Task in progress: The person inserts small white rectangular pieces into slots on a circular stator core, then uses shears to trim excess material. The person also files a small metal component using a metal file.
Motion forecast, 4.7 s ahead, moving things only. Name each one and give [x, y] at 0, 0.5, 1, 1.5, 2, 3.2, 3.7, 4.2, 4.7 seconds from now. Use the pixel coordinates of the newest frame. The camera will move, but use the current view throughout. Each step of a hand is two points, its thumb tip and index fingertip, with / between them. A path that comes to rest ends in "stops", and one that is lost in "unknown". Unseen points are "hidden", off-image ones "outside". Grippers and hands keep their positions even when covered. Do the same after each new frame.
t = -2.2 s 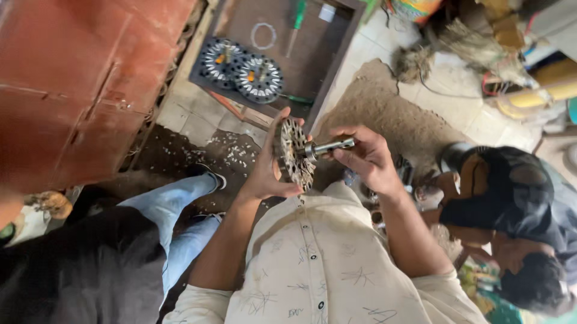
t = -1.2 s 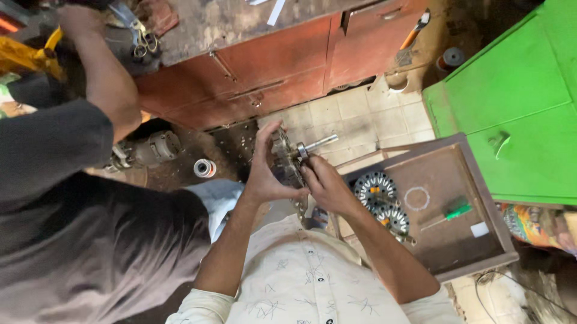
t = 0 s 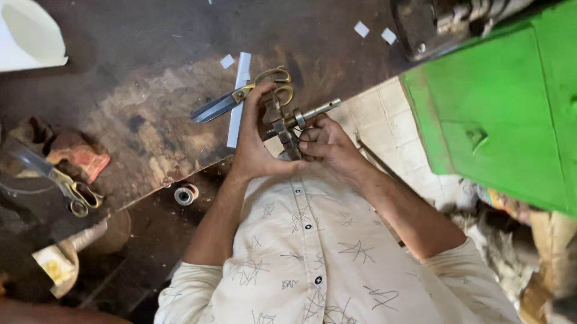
dark slotted stator core with shaft: [284, 129] [239, 157] [220, 169] [157, 197] [212, 180] [216, 185] [200, 193] [177, 175] [171, 173]
gold-handled shears: [241, 95] [241, 95] [241, 95] [241, 95] [241, 95] [241, 95] [241, 95] [237, 99] [230, 25]
long white insulation paper strip: [238, 103] [238, 103] [238, 103] [238, 103] [238, 103] [238, 103] [238, 103] [241, 102] [224, 34]
red and white wire scrap: [304, 135] [317, 71] hidden hidden hidden hidden hidden hidden hidden
left hand: [303, 162]/[270, 87] [276, 169]/[191, 154] [268, 177]/[171, 164] [195, 202]/[114, 195] [252, 190]/[155, 176] [252, 203]/[167, 179] [234, 204]/[159, 186] [194, 169]/[146, 176] [203, 159]/[135, 175]
right hand: [302, 145]/[299, 125] [345, 82]/[336, 72] [276, 148]/[259, 139] [348, 121]/[333, 126] [234, 164]/[231, 159] [246, 167]/[250, 164] [262, 169]/[263, 166] [238, 132]/[223, 121] [219, 38]/[216, 27]

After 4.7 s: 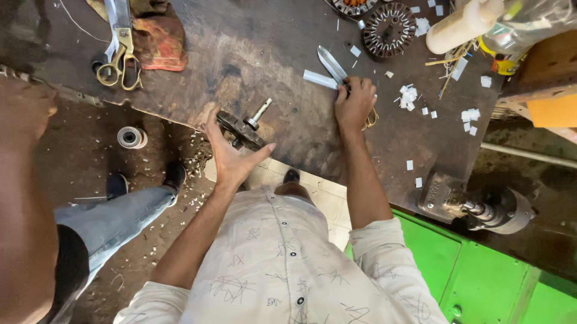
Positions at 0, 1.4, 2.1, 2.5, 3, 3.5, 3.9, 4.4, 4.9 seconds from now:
dark slotted stator core with shaft: [242, 131] [289, 126] [287, 133] [288, 133] [289, 133] [287, 135] stops
left hand: [272, 144]/[218, 107] [277, 119]/[278, 112] [276, 126]/[276, 117] [277, 125]/[276, 120] [277, 126]/[278, 122] [277, 125]/[268, 106] [275, 130]/[274, 119] [275, 131]/[269, 114] [274, 134]/[266, 118]
right hand: [341, 87]/[347, 81] [290, 144]/[291, 121] [288, 155]/[287, 122] [290, 152]/[287, 124] [289, 154]/[287, 125] [295, 146]/[296, 122] [285, 152]/[287, 124] stops

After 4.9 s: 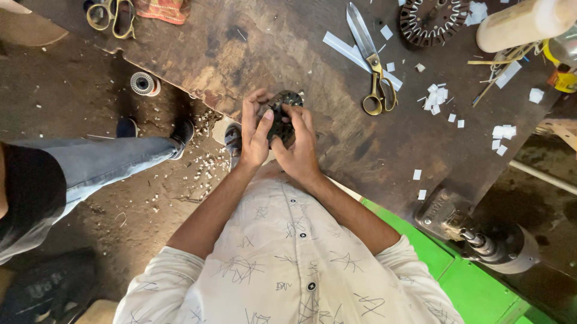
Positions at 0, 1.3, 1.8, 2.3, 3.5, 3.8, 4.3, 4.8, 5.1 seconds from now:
left hand: [269, 114]/[265, 94] [269, 113]/[265, 92] [270, 114]/[272, 104] [271, 105]/[277, 95] [268, 114]/[265, 99] [266, 112]/[262, 99] [268, 108]/[262, 92] [269, 108]/[257, 91] [267, 108]/[257, 92]
right hand: [278, 138]/[285, 108] [280, 142]/[287, 106] [284, 140]/[286, 107] [279, 139]/[286, 106] [280, 148]/[283, 108] [287, 139]/[294, 105] [285, 142]/[287, 105] [282, 146]/[284, 104] [286, 150]/[285, 105]

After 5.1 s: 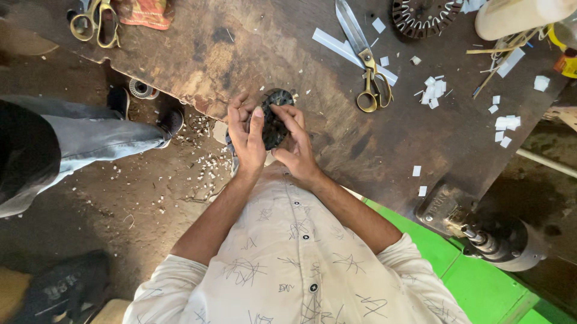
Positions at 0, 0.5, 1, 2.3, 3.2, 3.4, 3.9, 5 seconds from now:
left hand: [256, 111]/[245, 95] [255, 112]/[244, 87] [262, 106]/[258, 99] [257, 112]/[260, 107] [259, 108]/[247, 95] [259, 106]/[250, 95] [261, 100]/[263, 91] [258, 107]/[258, 101]
right hand: [277, 154]/[273, 107] [277, 150]/[275, 112] [271, 148]/[275, 109] [275, 149]/[271, 116] [271, 154]/[267, 113] [275, 152]/[269, 113] [288, 130]/[291, 102] [268, 147]/[272, 113]

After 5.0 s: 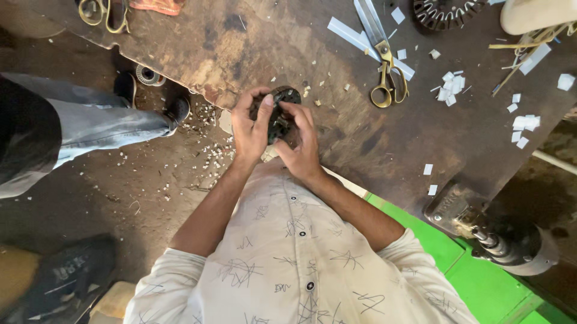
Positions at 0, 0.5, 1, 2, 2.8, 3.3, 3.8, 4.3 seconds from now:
dark slotted stator core with shaft: [279, 112] [280, 113] [279, 112] [284, 115] [286, 108] [287, 104] [272, 93] [274, 94]
gold-handled shears: [384, 50] [384, 50] [384, 50] [384, 40] [308, 129] [361, 124] [327, 118] [342, 114]
left hand: [270, 100]/[270, 95] [268, 100]/[269, 98] [266, 97]/[273, 86] [272, 95]/[274, 89] [303, 86]/[298, 88] [285, 96]/[280, 76] [290, 84]/[296, 65] [286, 79]/[295, 62]
right hand: [279, 142]/[284, 108] [275, 143]/[278, 109] [279, 139]/[289, 97] [373, 47]/[387, 22] [340, 124]/[379, 94] [356, 125]/[349, 95] [324, 125]/[319, 96] [334, 100]/[319, 87]

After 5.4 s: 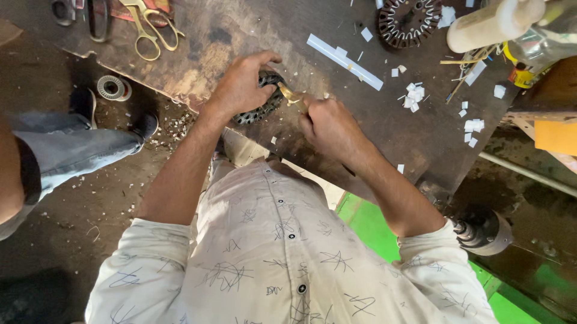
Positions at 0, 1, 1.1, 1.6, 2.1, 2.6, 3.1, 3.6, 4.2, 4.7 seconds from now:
gold-handled shears: [307, 110] [326, 134] [324, 119] [327, 109] [328, 105] [331, 106] [330, 117] [323, 110] [301, 130] [299, 131]
right hand: [308, 115]/[301, 98] [319, 114]/[308, 102] [315, 111]/[303, 96] [306, 97]/[292, 87] [315, 103]/[303, 91] [315, 93]/[300, 87] [318, 110]/[304, 96] [319, 114]/[311, 102] [302, 141]/[302, 104] [302, 139]/[299, 102]

